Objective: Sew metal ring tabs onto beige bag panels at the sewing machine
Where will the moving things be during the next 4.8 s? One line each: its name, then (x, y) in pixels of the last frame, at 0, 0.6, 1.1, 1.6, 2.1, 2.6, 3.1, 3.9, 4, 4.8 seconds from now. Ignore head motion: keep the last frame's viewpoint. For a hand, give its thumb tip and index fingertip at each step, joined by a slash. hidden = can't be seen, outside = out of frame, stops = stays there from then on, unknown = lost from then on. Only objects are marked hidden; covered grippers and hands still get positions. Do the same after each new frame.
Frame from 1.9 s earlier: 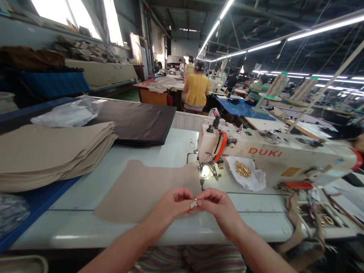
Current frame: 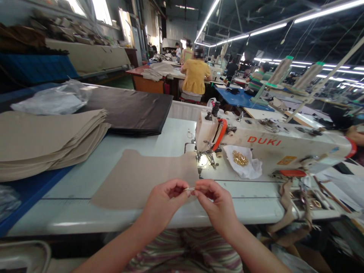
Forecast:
beige bag panel: (143, 179) (143, 179) (145, 178) (139, 189) (139, 188) (140, 188) (140, 188) (138, 191) (138, 190) (140, 188)
beige tab with gold ring: (190, 191) (193, 194) (200, 186) (195, 173) (190, 166) (193, 166) stops
left hand: (192, 193)/(190, 194) (194, 192)/(192, 195) (193, 172)/(193, 169) (189, 180)/(191, 165) (189, 179)/(191, 166) (191, 166)/(193, 171) stops
right hand: (196, 194)/(195, 188) (195, 192)/(193, 199) (204, 187)/(203, 192) (199, 175)/(199, 176) (196, 170)/(194, 170) (196, 169)/(195, 170) (196, 169)/(195, 170) (199, 168)/(196, 171) (198, 170)/(196, 174) (197, 185)/(194, 184)

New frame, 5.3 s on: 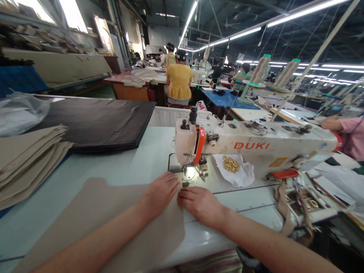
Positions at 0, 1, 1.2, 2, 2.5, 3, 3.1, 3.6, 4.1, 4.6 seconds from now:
beige bag panel: (109, 225) (111, 221) (111, 221) (107, 224) (110, 227) (121, 210) (122, 208) (125, 203) (128, 206) (126, 206)
beige tab with gold ring: (180, 181) (180, 181) (180, 180) (180, 183) (179, 183) (185, 175) stops
left hand: (179, 184)/(179, 190) (180, 184)/(180, 189) (179, 183)/(180, 188) (180, 183)/(181, 189) (177, 186)/(182, 187) (182, 180)/(187, 180) (182, 178)/(187, 179) (183, 175)/(186, 176) (184, 176)/(188, 176) (182, 179)/(186, 178)
right hand: (181, 206)/(179, 205) (181, 206)/(177, 205) (180, 206)/(178, 205) (181, 199)/(180, 198) (181, 195)/(180, 195) (186, 188)/(186, 188) (187, 186)/(186, 187) (188, 184)/(185, 184) (187, 186)/(185, 183) (186, 189)/(185, 187)

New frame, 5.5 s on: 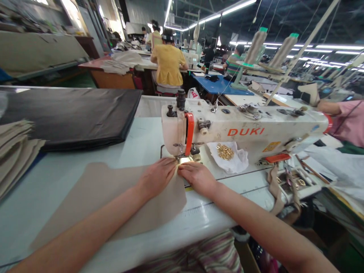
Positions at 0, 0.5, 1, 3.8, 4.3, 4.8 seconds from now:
beige bag panel: (115, 202) (116, 199) (105, 213) (82, 117) stops
beige bag panel: (9, 134) (9, 134) (9, 134) hidden (78, 249) (109, 228)
beige tab with gold ring: (177, 165) (177, 164) (172, 172) hidden hidden hidden
left hand: (176, 168)/(181, 166) (176, 167)/(179, 165) (170, 175)/(175, 173) unknown
right hand: (180, 178)/(178, 176) (180, 177)/(178, 176) (176, 185)/(174, 185) unknown

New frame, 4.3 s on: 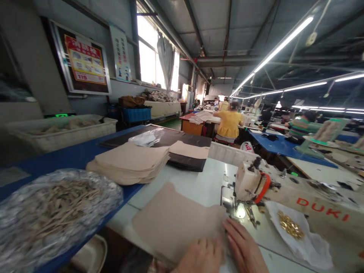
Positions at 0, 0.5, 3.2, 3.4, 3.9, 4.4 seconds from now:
beige bag panel: (177, 224) (190, 225) (185, 212) stops
small beige tab: hidden hidden (223, 226) (242, 225) (222, 202) (222, 202)
left hand: (217, 260)/(220, 239) (204, 249)/(199, 219) (223, 225)/(222, 217) (241, 227)/(237, 228) (221, 203)/(219, 206) (222, 202)/(220, 205)
right hand: (230, 239)/(223, 226) (218, 244)/(216, 228) (227, 227)/(223, 226) (242, 226)/(239, 231) (287, 213)/(283, 212) (285, 209)/(280, 207)

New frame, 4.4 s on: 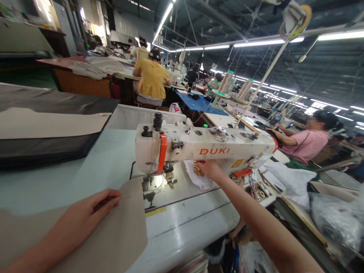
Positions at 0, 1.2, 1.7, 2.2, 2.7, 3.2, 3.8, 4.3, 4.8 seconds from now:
small beige tab: (123, 196) (129, 215) (129, 224) (119, 234) (105, 259) (106, 261) (120, 256) (123, 253) (130, 243)
gold metal ring: (197, 166) (135, 212) (133, 219) (125, 230) (114, 254) (111, 257) (118, 254) (120, 252) (125, 243)
left hand: (120, 198)/(122, 199) (123, 221)/(127, 223) (123, 231)/(129, 234) (116, 231)/(121, 224) (116, 255)/(114, 252) (104, 267)/(104, 265) (113, 265)/(111, 252) (117, 258)/(114, 256) (124, 246)/(126, 236)
right hand: (197, 163)/(194, 163) (136, 217)/(134, 206) (137, 220)/(129, 219) (124, 235)/(129, 229) (110, 257)/(119, 249) (120, 264)/(119, 269) (129, 256)/(129, 261) (128, 257)/(131, 246) (140, 245)/(133, 255)

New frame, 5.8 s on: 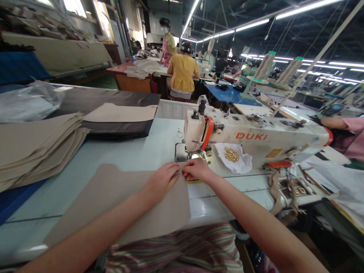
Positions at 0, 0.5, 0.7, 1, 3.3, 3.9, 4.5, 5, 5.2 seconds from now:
beige bag panel: (122, 202) (124, 200) (124, 201) (124, 201) (126, 198) (127, 198) (140, 183) stops
small beige tab: (182, 170) (184, 168) (186, 169) (185, 169) hidden (185, 170) (191, 160) stops
right hand: (182, 172)/(184, 172) (186, 171)/(186, 173) (190, 173)/(188, 175) (191, 190)/(189, 191) (186, 187)/(185, 186) (186, 180)/(185, 180) (192, 170)/(191, 171) stops

